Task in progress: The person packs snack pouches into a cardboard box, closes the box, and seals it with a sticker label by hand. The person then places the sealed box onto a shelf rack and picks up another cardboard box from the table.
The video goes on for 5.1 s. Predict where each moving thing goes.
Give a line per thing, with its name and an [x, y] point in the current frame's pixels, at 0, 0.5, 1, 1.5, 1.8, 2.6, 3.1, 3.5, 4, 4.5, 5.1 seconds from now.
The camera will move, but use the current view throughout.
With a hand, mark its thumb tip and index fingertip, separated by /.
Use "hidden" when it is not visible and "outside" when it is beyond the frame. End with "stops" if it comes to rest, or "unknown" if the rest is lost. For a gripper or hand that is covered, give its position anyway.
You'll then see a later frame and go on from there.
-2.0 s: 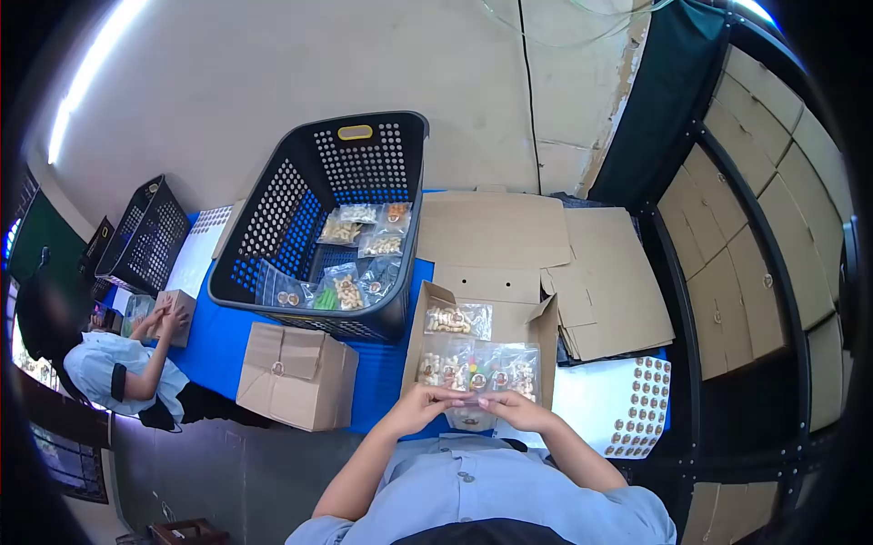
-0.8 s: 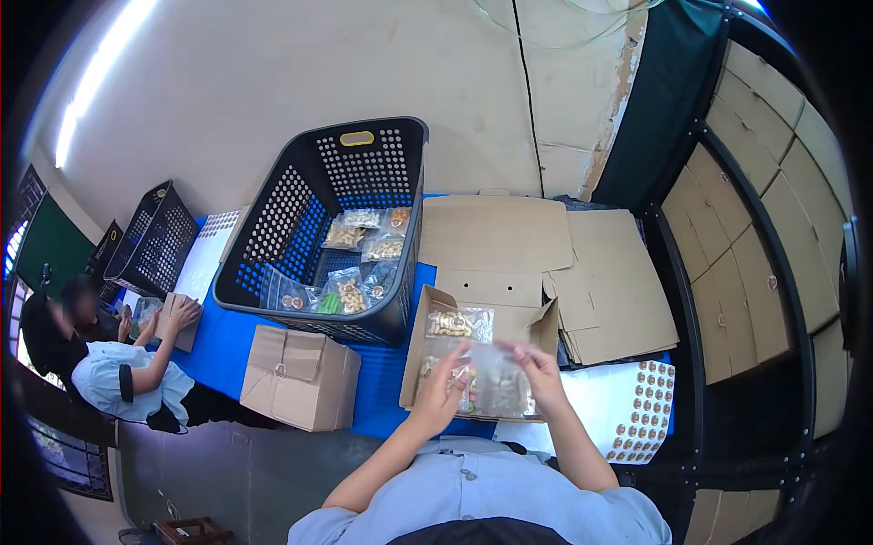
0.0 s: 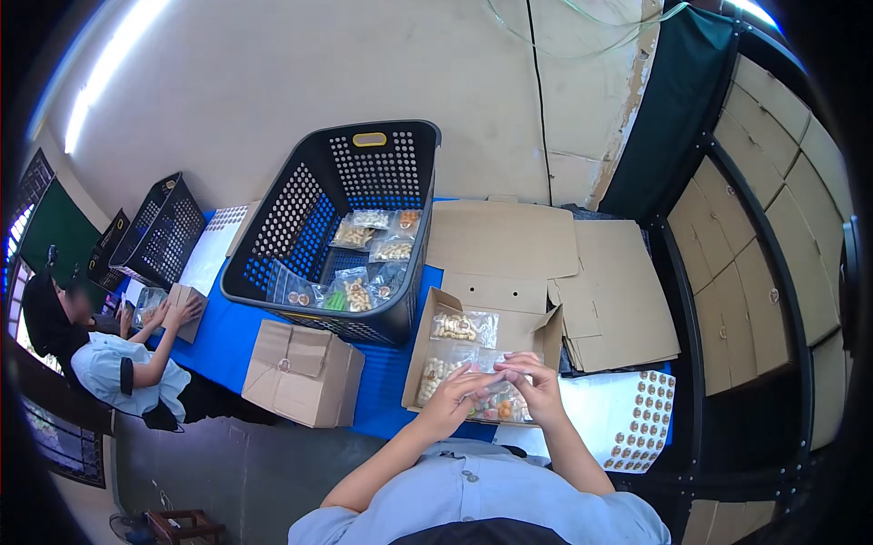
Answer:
clear pouch of white snacks: [491, 391] [480, 386] [497, 393] [503, 378] [492, 346] [498, 330] stops
clear pouch of orange snack balls: [406, 219] [406, 219] [406, 219] [406, 219] [406, 219] [406, 219] [406, 219] [406, 219] [404, 225] [396, 241] [475, 345]
left hand: [483, 390]/[498, 372] [491, 399]/[473, 346] [480, 388]/[487, 365] [490, 398]/[505, 369] [463, 349]/[454, 328] [384, 344]/[418, 352] [382, 216]/[373, 215] [375, 248]/[377, 239] [377, 217]/[378, 217] [304, 278]/[310, 283] [402, 338]/[408, 297]
right hand: [504, 378]/[499, 370] [490, 385]/[480, 355] [512, 357]/[497, 354] [545, 343]/[533, 334] [526, 348]/[529, 342] [493, 360]/[496, 338] [465, 267]/[456, 242] [385, 246]/[386, 245] [384, 246]/[387, 248] [539, 272]/[555, 240] [478, 360]/[479, 345]

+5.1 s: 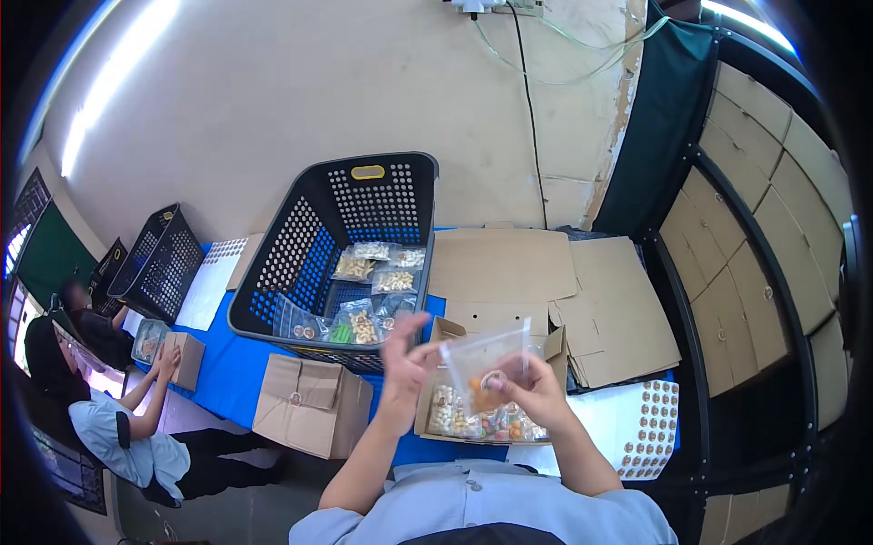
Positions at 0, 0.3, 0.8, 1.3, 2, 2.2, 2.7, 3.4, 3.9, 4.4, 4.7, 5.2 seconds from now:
clear pouch of orange snack balls: [487, 371] [480, 367] [475, 378] [475, 385] [493, 406] [468, 421] [472, 385] [470, 396] [493, 410] [515, 352] [511, 354] [506, 353]
left hand: [424, 369]/[427, 330] [473, 378]/[484, 368] [455, 387]/[467, 375] [452, 390]/[463, 382] [490, 435]/[480, 390] [464, 402]/[462, 388] [473, 406]/[474, 375] [466, 396]/[462, 367] [466, 398]/[476, 379] [454, 391]/[463, 382] [449, 396]/[454, 380] [351, 372]/[359, 353]
right hand: [494, 385]/[493, 371] [493, 375]/[490, 372] [468, 388]/[464, 378] [461, 401]/[458, 389] [499, 383]/[496, 380] [482, 399]/[474, 402] [477, 397]/[478, 368] [469, 407]/[463, 383] [498, 380]/[494, 377] [542, 350]/[550, 340] [522, 370]/[530, 349] [515, 370]/[531, 346]

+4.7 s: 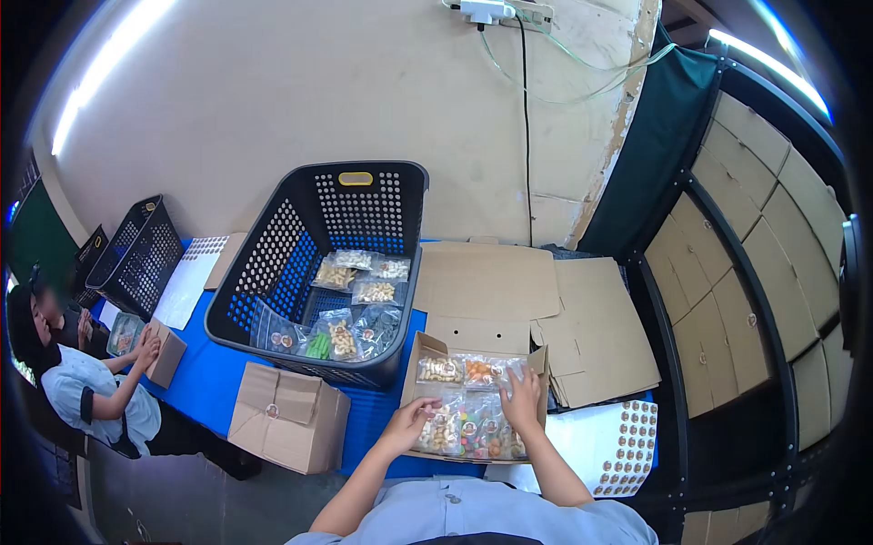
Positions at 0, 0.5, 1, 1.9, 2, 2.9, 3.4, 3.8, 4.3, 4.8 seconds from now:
clear pouch of white snacks: [391, 268] [391, 268] [391, 268] [384, 261] [388, 262] [313, 301] [415, 398] [430, 416] [450, 428] [452, 429]
left hand: [430, 414]/[436, 398] [335, 393]/[343, 374] [254, 294]/[244, 268] [256, 298]/[252, 295] [256, 297]/[252, 294] [321, 398]/[314, 345] [421, 411]/[423, 391] [422, 416]/[431, 405] [455, 436]/[441, 401] [417, 405]/[419, 387]
right hand: [504, 389]/[512, 369] [496, 389]/[513, 365] [425, 295]/[449, 254] [383, 287]/[388, 282] [385, 290]/[392, 285] [357, 325]/[346, 286] [441, 428]/[461, 379] [447, 424]/[440, 402] [466, 417]/[462, 413] [477, 424]/[461, 414]

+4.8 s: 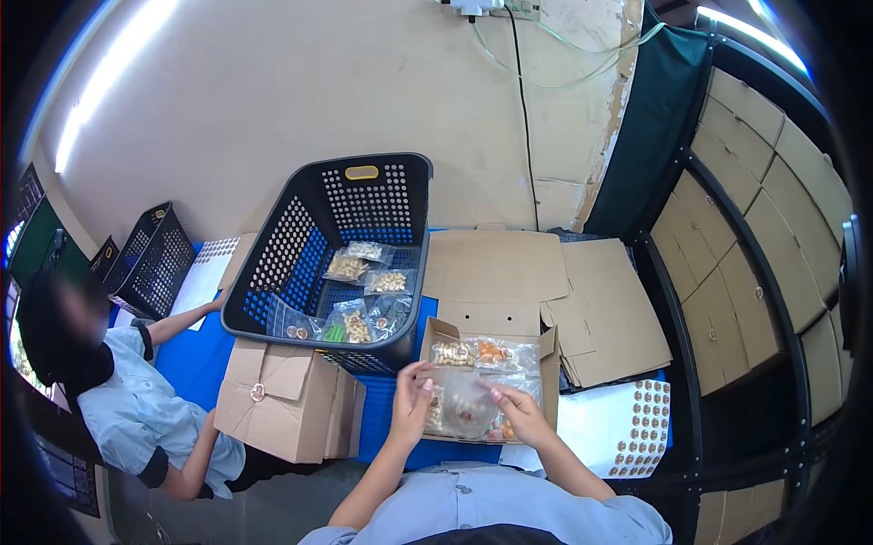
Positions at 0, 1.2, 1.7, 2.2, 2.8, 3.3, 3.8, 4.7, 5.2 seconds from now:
left hand: [429, 383]/[430, 365] [462, 404]/[461, 385] [462, 400]/[453, 367] [451, 396]/[460, 386] [453, 396]/[466, 390] [463, 400]/[461, 388] [481, 422]/[466, 388] [471, 407]/[457, 370] [460, 397]/[470, 383]
right hand: [488, 400]/[472, 391] [486, 374]/[488, 356] [485, 382]/[474, 368] [486, 381]/[477, 374] [472, 393]/[467, 384] [491, 372]/[484, 355] [482, 381]/[479, 370] [464, 399]/[471, 363] [482, 384]/[479, 379]

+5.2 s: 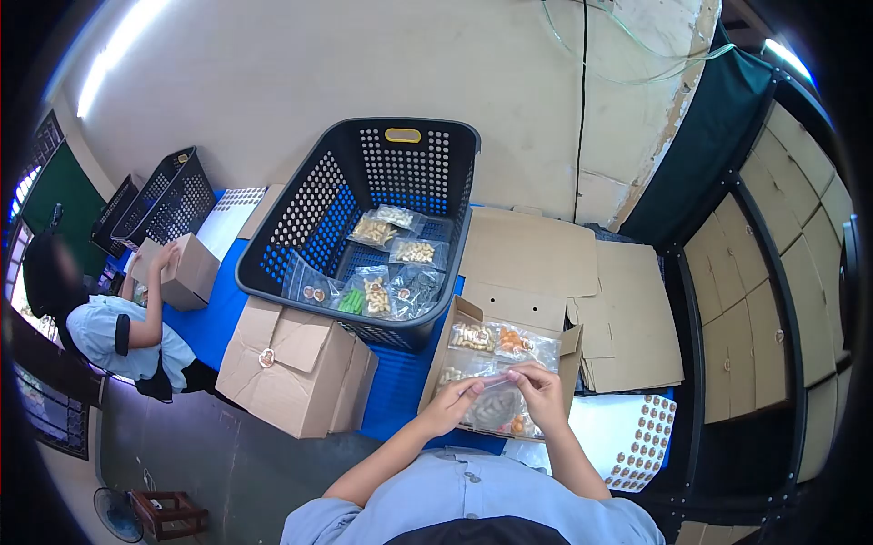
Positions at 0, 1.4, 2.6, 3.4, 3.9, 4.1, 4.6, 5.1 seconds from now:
clear pouch of white snacks: [494, 402] [484, 333] [485, 327] [514, 318] stops
left hand: [484, 390]/[494, 376] [434, 366]/[431, 349] [510, 362]/[520, 340] [473, 308]/[462, 287] [472, 307]/[460, 298] [470, 307]/[462, 300] [470, 329]/[454, 314] [478, 302]/[474, 295]
right hand: [508, 379]/[505, 373] [506, 333]/[520, 337] [576, 351]/[576, 334] [565, 320]/[564, 320] [556, 309]/[560, 308] [556, 306]/[568, 305] [570, 309]/[559, 315] [590, 330]/[580, 329]

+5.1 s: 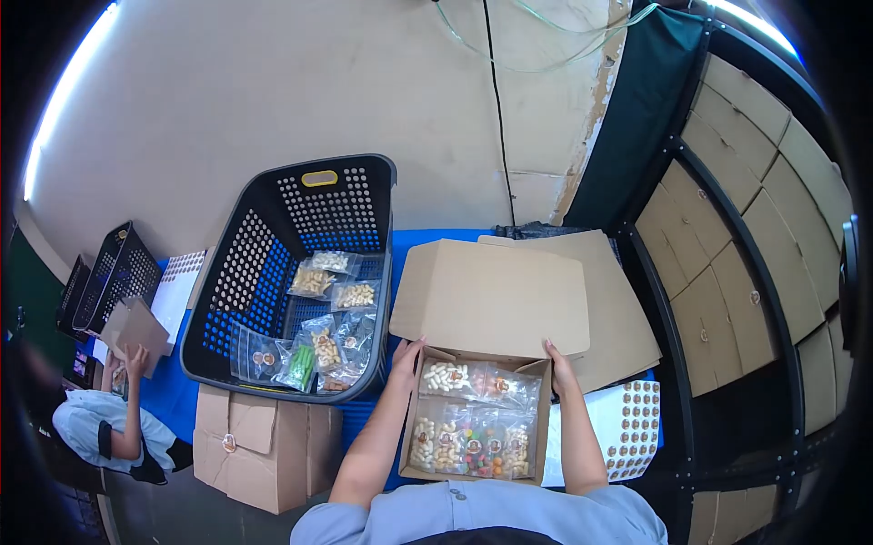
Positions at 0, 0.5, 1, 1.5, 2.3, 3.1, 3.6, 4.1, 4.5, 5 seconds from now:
clear pouch of white snacks: [450, 377] [450, 377] [450, 377] [436, 386] [424, 386] stops
clear pouch of curved cream snacks: [325, 347] [325, 347] [325, 347] [325, 347] [325, 347] [328, 345] [257, 296] [443, 416] [462, 444] [476, 444]
left hand: [423, 339]/[420, 330] [430, 344]/[426, 334] [416, 352]/[414, 345] [438, 394]/[422, 364] [240, 376]/[242, 355] [240, 377]/[243, 382] [242, 378]/[244, 374] [372, 493]/[370, 449] [454, 463]/[455, 427] [472, 447]/[468, 427]
right hand: [548, 340]/[539, 340] [562, 349]/[565, 345] [550, 360]/[550, 357] [521, 335]/[531, 322] [333, 252]/[324, 214] [338, 355]/[317, 353] [268, 296]/[254, 297] [467, 448]/[438, 441] [510, 455]/[552, 415] [481, 455]/[473, 439]

